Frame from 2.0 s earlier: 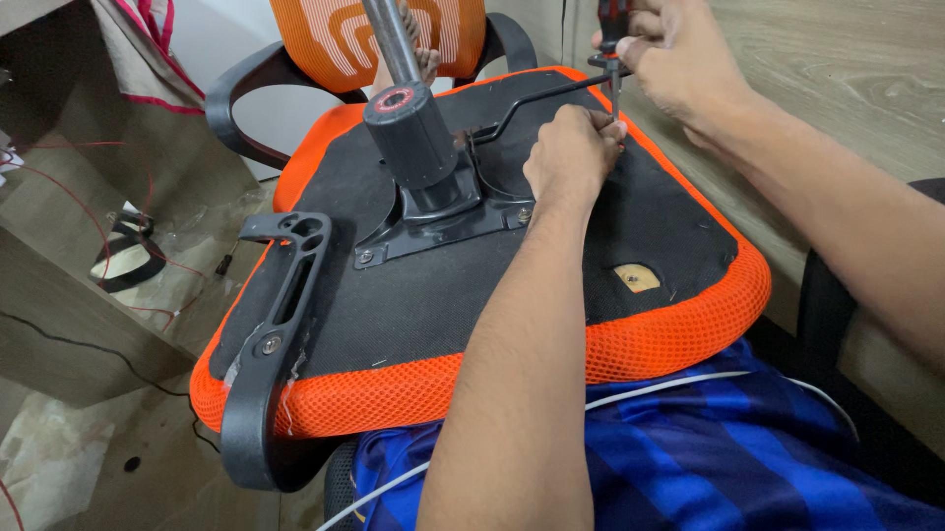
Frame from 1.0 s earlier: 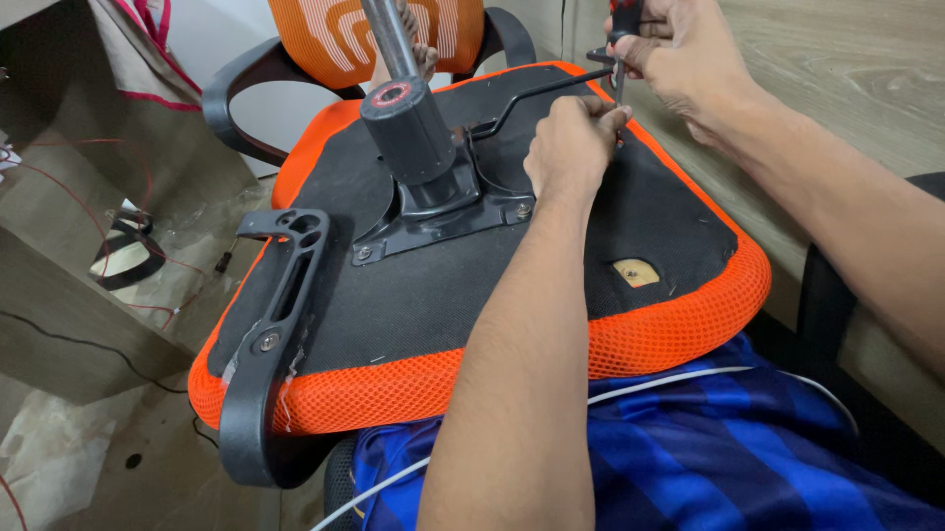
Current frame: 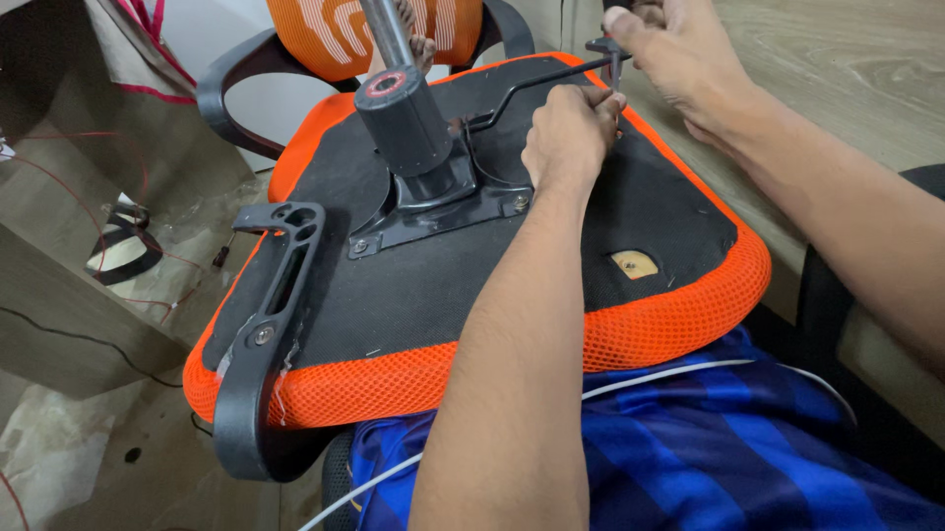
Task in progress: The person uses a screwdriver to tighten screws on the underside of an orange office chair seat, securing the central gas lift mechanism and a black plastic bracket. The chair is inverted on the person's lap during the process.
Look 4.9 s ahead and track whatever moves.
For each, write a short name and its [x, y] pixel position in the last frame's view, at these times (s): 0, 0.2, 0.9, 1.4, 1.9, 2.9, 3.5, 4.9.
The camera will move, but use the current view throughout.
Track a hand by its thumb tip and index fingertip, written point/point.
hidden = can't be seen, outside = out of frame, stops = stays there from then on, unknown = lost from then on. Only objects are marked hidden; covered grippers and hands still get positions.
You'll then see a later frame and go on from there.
red and black screwdriver: [616, 18] [627, 18] [633, 25] [620, 17] outside outside outside outside
left hand: [619, 99]/[611, 96] [623, 101]/[614, 96] [631, 107]/[614, 120] [623, 111]/[616, 115] [621, 102]/[611, 103] [619, 102]/[613, 105] [617, 104]/[607, 103] [620, 99]/[607, 98]
right hand: [620, 27]/[627, 30] [606, 30]/[633, 22] [603, 41]/[620, 32] [611, 37]/[607, 23] [619, 22]/[606, 9] [612, 32]/[617, 8] [611, 34]/[620, 6] [615, 14]/outside

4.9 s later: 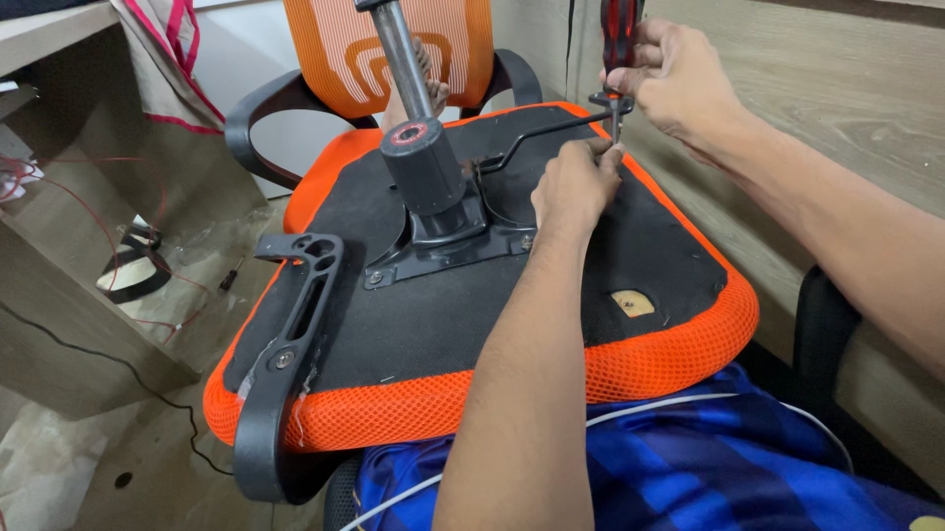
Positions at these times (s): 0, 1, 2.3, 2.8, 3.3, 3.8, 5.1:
red and black screwdriver: [619, 50] [627, 52] [622, 53] [629, 54] [619, 55] [600, 62] [606, 148]
left hand: [621, 151]/[609, 149] [623, 154]/[614, 155] [623, 152]/[615, 150] [623, 152]/[613, 150] [621, 154]/[613, 152] [623, 160]/[610, 160] [293, 280]/[315, 304]
right hand: [617, 78]/[610, 43] [615, 92]/[613, 79] [622, 88]/[623, 54] [625, 80]/[621, 59] [615, 81]/[613, 60] [598, 85]/[606, 75] [603, 169]/[630, 167]

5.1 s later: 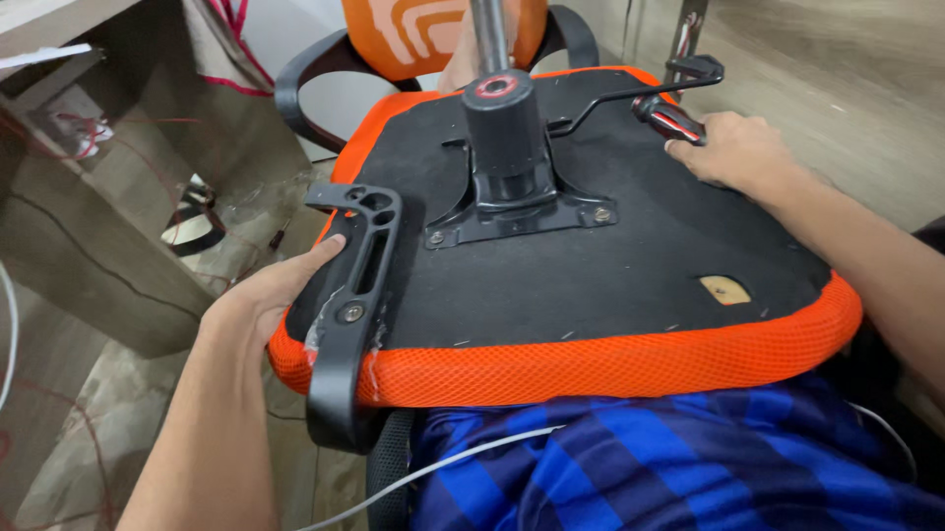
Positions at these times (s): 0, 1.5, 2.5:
red and black screwdriver: [676, 122] [652, 137] [739, 97]
left hand: [340, 240]/[357, 266] [335, 256]/[347, 280] [320, 216]/[291, 215]
right hand: [671, 146]/[700, 145] [646, 159]/[667, 156] [720, 103]/[724, 107]

